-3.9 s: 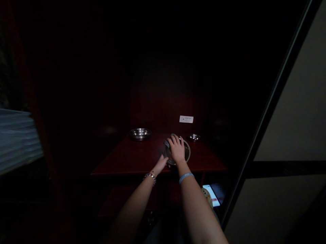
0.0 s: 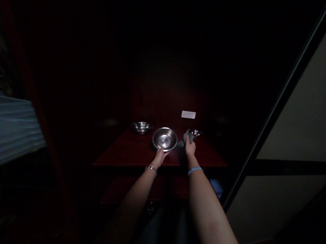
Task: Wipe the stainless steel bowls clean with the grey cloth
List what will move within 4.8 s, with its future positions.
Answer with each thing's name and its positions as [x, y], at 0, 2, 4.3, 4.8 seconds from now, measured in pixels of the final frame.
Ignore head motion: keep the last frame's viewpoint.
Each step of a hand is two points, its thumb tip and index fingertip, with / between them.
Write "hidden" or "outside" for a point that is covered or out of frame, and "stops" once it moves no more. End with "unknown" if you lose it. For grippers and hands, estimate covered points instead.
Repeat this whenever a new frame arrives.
stainless steel bowl: [165, 140] [171, 142] stops

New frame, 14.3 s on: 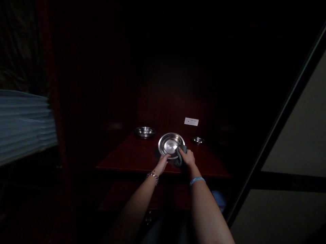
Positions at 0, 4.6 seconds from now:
grey cloth: [181, 153] [191, 145]
left hand: [171, 153]/[171, 152] [168, 152]/[165, 148]
right hand: [179, 148]/[181, 153] [194, 144]/[192, 148]

